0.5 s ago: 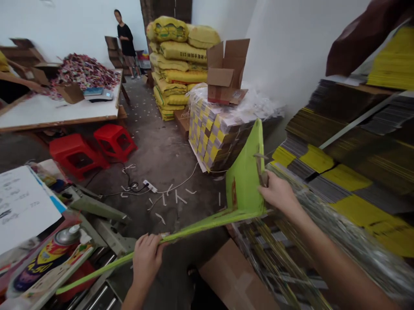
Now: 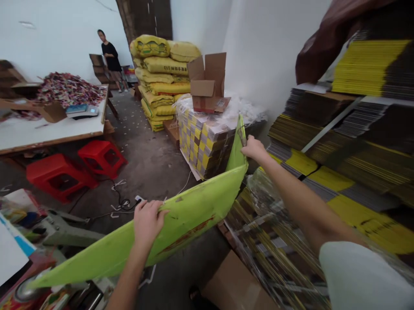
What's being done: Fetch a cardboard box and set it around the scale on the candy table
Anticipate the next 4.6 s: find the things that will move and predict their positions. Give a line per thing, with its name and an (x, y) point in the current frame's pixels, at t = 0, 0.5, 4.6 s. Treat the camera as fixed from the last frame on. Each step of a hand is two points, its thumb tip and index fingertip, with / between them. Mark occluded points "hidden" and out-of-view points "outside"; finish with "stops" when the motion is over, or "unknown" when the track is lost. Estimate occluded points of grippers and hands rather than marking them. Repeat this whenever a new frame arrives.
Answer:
large green folded sheet: (188, 215) (175, 192) (237, 112)
torn brown cardboard box: (208, 84) (208, 84) (199, 92)
left hand: (164, 206)/(163, 207) (166, 172)/(168, 170) (157, 117)/(154, 123)
right hand: (243, 151)/(249, 141) (247, 160)/(252, 156) (193, 97)/(196, 98)

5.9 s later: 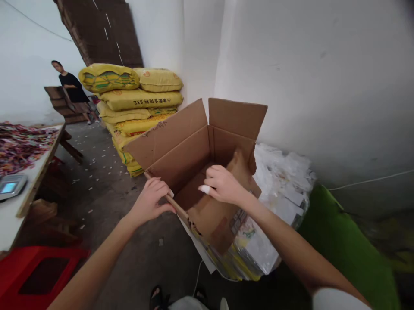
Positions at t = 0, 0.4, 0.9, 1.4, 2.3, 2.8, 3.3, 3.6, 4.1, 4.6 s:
torn brown cardboard box: (201, 172) (223, 190) (216, 189) (217, 188) (204, 193) (199, 213) (178, 239) (172, 244) (170, 244) (172, 251)
left hand: (177, 212)/(170, 198) (183, 209)/(179, 192) (202, 240)/(180, 218) (195, 218)/(192, 215) unknown
right hand: (198, 187)/(208, 190) (313, 272)/(330, 287) (282, 242)/(286, 247) (235, 234)/(234, 221) (235, 188)/(241, 187) (215, 180)/(215, 179) (187, 198)/(186, 200) (184, 204)/(183, 205) (192, 205)/(192, 205) (164, 215)/(163, 217)

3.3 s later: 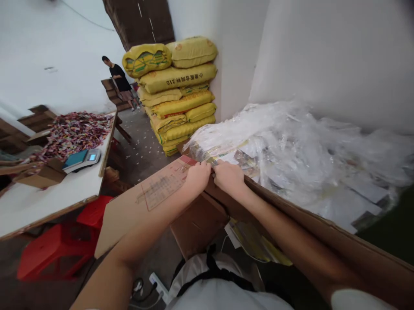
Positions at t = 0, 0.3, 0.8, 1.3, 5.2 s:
torn brown cardboard box: (207, 207) (201, 210) (200, 209) (201, 214) (150, 180)
left hand: (206, 171)/(207, 171) (194, 181)/(198, 180) (182, 200)/(192, 194) (183, 204)/(193, 197) (107, 161)/(106, 163)
right hand: (217, 173)/(216, 174) (214, 177)/(212, 179) (221, 179)/(222, 180) (195, 185)/(194, 186) (143, 122)/(135, 92)

